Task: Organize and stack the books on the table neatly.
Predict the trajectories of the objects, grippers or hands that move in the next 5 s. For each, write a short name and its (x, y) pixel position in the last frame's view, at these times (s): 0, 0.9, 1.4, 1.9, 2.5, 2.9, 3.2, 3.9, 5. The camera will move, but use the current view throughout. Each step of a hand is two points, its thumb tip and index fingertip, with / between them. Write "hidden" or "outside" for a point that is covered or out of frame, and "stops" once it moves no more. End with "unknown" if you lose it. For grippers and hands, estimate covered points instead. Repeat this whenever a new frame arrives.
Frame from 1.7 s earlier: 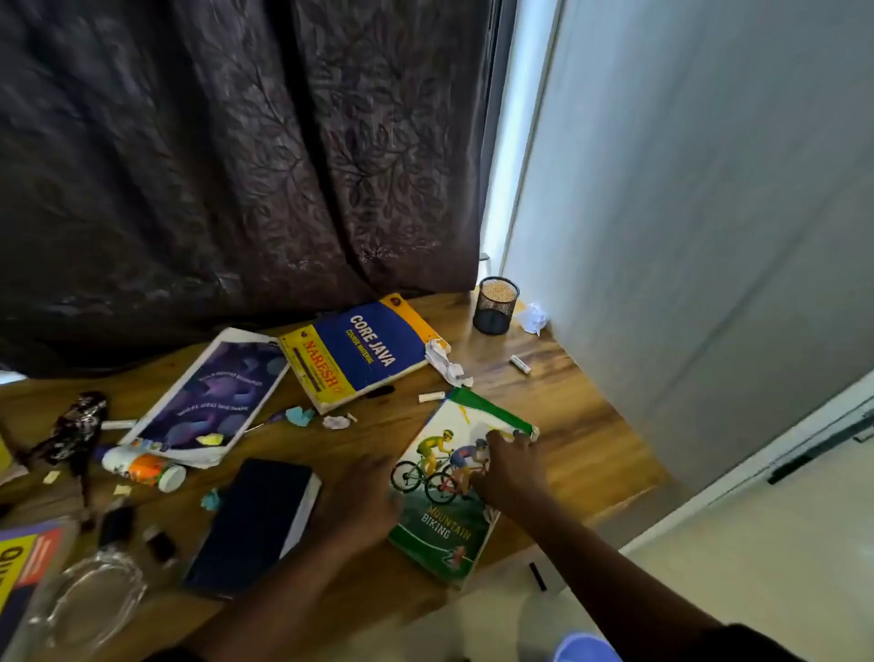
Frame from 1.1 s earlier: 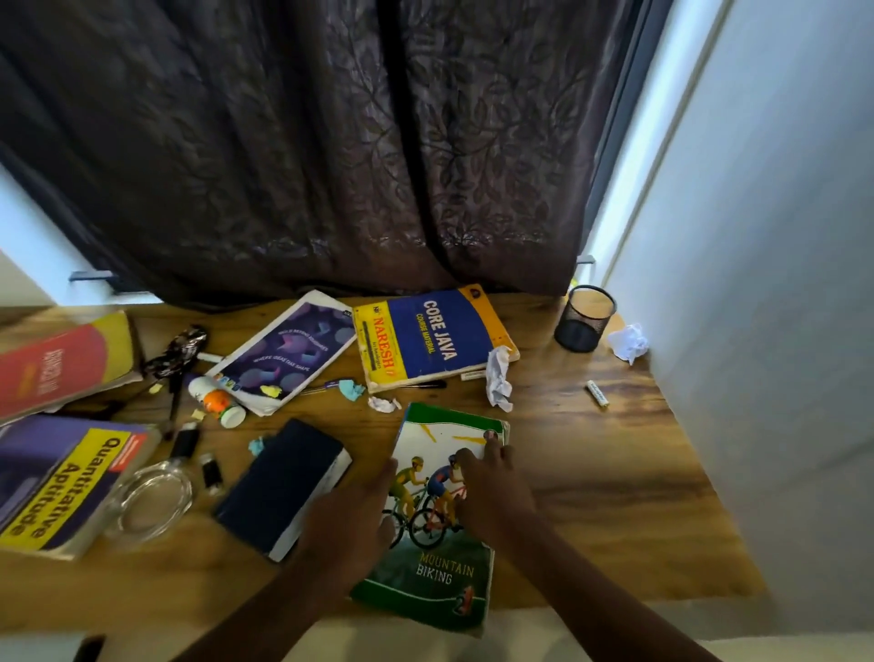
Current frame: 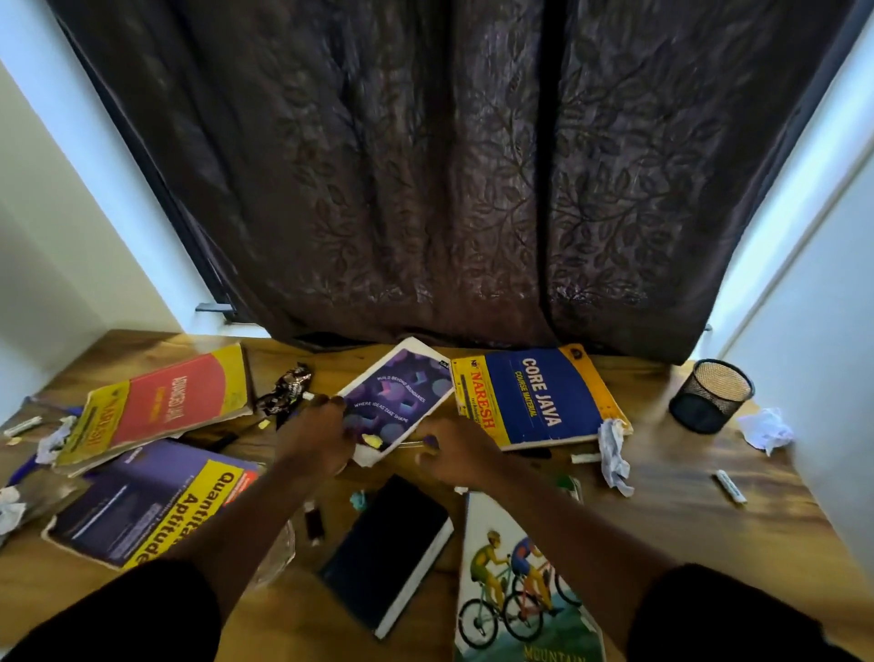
purple and white Classmate notebook: (393, 396) (382, 394) (383, 383) (435, 406) (536, 571) (530, 583) (527, 575) stops
blue and yellow Core Java book: (538, 396) (538, 396) (538, 396) (538, 396) (538, 396) (538, 396) (538, 396) (535, 400) (529, 361)
left hand: (356, 425)/(350, 413) (369, 371)/(368, 362) (374, 345)/(375, 337) (394, 386)/(403, 380) (495, 550)/(484, 537) (490, 544)/(477, 521) (491, 545)/(477, 523) (487, 379)/(478, 349) (512, 301)/(506, 295)
right hand: (415, 459)/(419, 438) (393, 425)/(404, 416) (399, 410)/(409, 403) (465, 402)/(471, 406) (590, 568)/(596, 552) (577, 576)/(589, 558) (580, 581)/(587, 564) (530, 429)/(539, 411) (564, 398)/(582, 412)

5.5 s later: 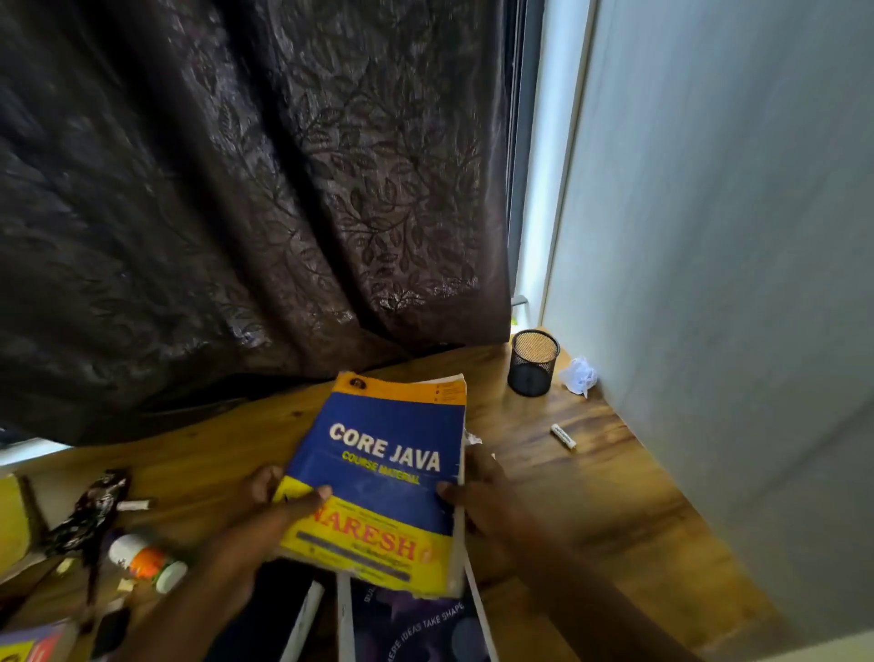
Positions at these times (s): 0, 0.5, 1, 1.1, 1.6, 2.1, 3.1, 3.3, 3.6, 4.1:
blue and yellow Core Java book: (382, 478) (590, 549) (664, 593) (668, 597) (699, 624) outside stops
red and yellow Advanced Java book: (14, 525) (14, 525) (14, 525) (14, 525) (14, 525) (14, 525) (14, 525) outside outside outside
left hand: (333, 495)/(318, 486) (482, 560)/(480, 558) (541, 577)/(522, 588) (540, 575)/(521, 594) (563, 602)/(528, 525) (525, 569)/(508, 526) outside outside outside outside
right hand: (437, 489)/(445, 456) (595, 501)/(586, 470) (635, 525)/(646, 514) (627, 525)/(647, 514) (614, 532)/(651, 520) (547, 537)/(545, 506) outside outside outside outside

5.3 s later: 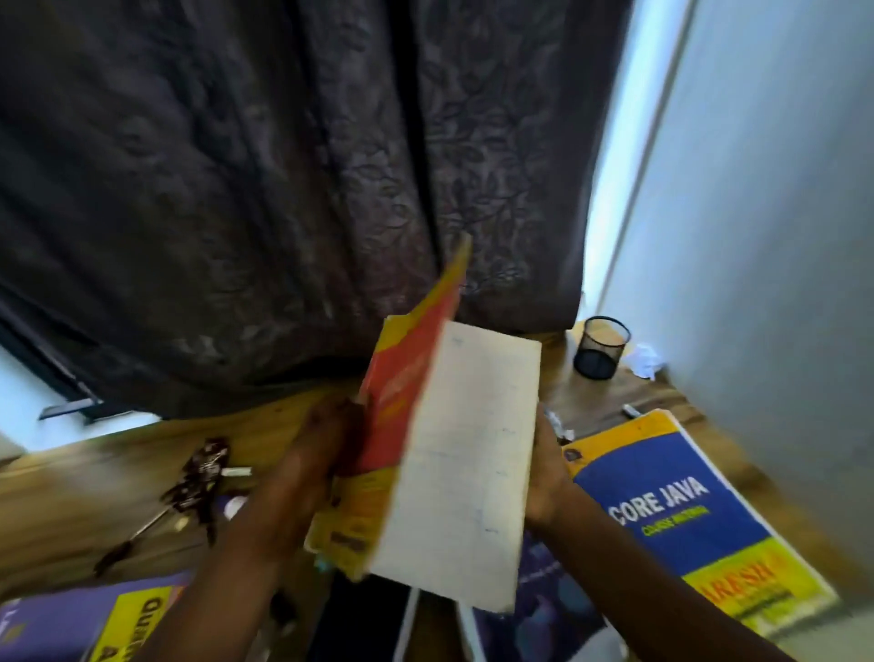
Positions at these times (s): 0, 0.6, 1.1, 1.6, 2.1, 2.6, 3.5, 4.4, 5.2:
red and yellow Advanced Java book: (430, 450) (657, 478) (724, 530) (712, 522) (689, 511) (628, 543) stops
purple Quantitative Aptitude book: (89, 628) (89, 628) (89, 628) (89, 628) (89, 628) (89, 628) outside outside (435, 487)
left hand: (366, 404)/(372, 419) (573, 452)/(569, 458) (648, 511)/(631, 521) (626, 509)/(601, 501) (601, 493)/(584, 491) (492, 521)/(496, 523) outside/(10, 643) outside (396, 444)/(395, 442)
right hand: (492, 382)/(463, 397) (695, 463)/(676, 440) (743, 509)/(727, 481) (720, 503)/(708, 466) (666, 490)/(685, 452) (590, 464)/(614, 414) (129, 654)/(142, 558) outside/(10, 492) (460, 448)/(457, 434)

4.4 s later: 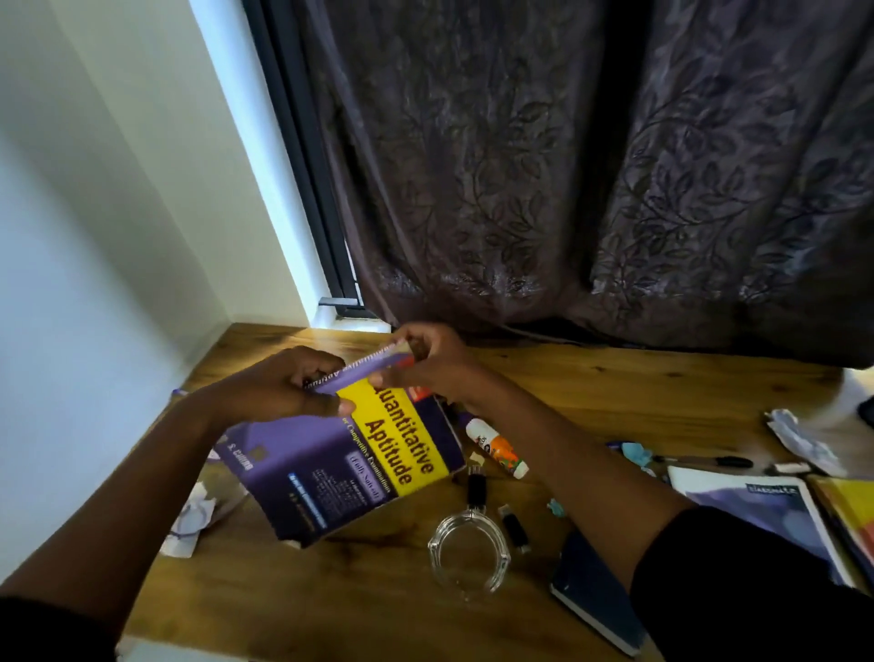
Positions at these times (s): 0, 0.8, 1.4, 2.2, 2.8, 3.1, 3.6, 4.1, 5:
purple Quantitative Aptitude book: (341, 448) (800, 498) outside outside outside stops
small dark blue hardcover book: (601, 590) (601, 590) (601, 590) (601, 590) (601, 590) (612, 562) (613, 562) (684, 521) outside
left hand: (354, 404)/(349, 400) (729, 430)/(711, 427) outside outside outside/(869, 527) (637, 531)/(601, 493) (620, 520)/(586, 511) (698, 482)/(680, 498) outside
right hand: (374, 384)/(387, 352) (793, 460)/(787, 444) outside outside outside (665, 567)/(669, 554) (657, 583)/(664, 551) (747, 535)/(733, 506) outside

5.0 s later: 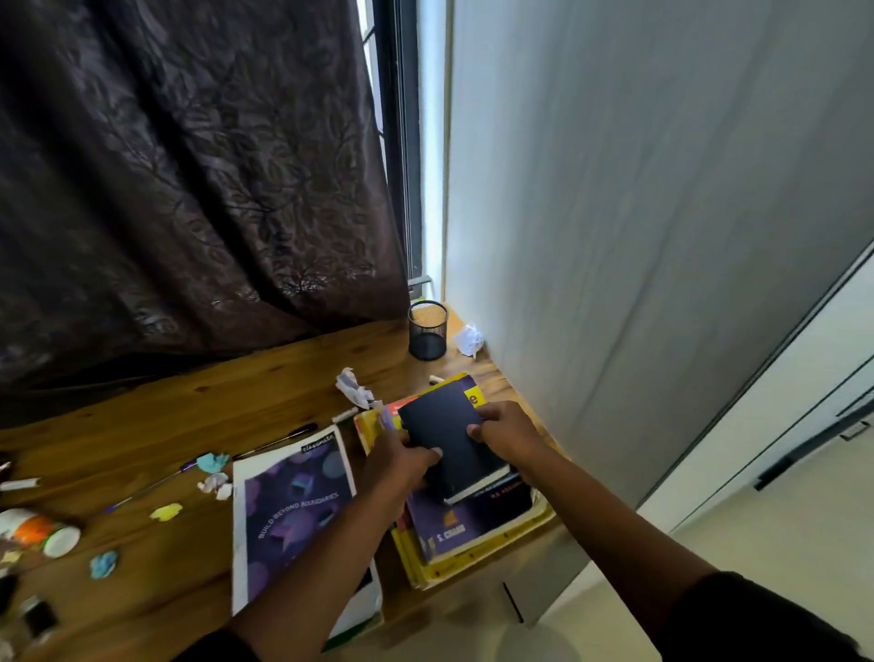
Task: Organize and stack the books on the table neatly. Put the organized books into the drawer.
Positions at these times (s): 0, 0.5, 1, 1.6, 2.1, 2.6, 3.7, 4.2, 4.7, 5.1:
wooden drawer: hidden hidden hidden (366, 651) (366, 651) (366, 651) outside outside outside outside
left hand: (441, 453)/(427, 443) (452, 447)/(424, 440) (445, 461)/(420, 452) (386, 555)/(393, 548) outside outside outside outside outside outside
right hand: (466, 431)/(464, 430) (471, 430)/(478, 435) (476, 441)/(484, 424) (424, 490)/(428, 468) outside (437, 633)/(431, 624) outside outside outside outside

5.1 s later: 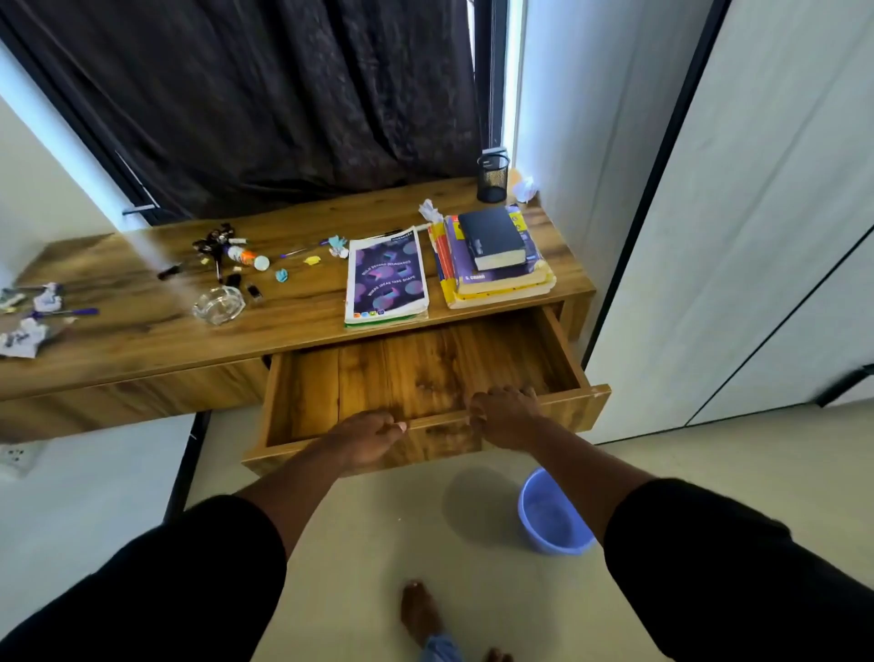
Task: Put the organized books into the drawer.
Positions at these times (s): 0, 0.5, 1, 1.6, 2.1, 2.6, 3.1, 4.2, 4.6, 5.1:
purple and white Classmate notebook: (386, 276) (386, 276) (386, 276) (386, 276) (384, 275) (385, 289) (387, 373) (416, 462) stops
wooden drawer: (423, 385) (428, 417) (429, 427) (432, 451) stops
left hand: (406, 421)/(394, 419) (421, 463)/(395, 476) (419, 492)/(393, 515) unknown
right hand: (469, 421)/(476, 407) (480, 456)/(497, 458) (480, 476)/(502, 490) unknown

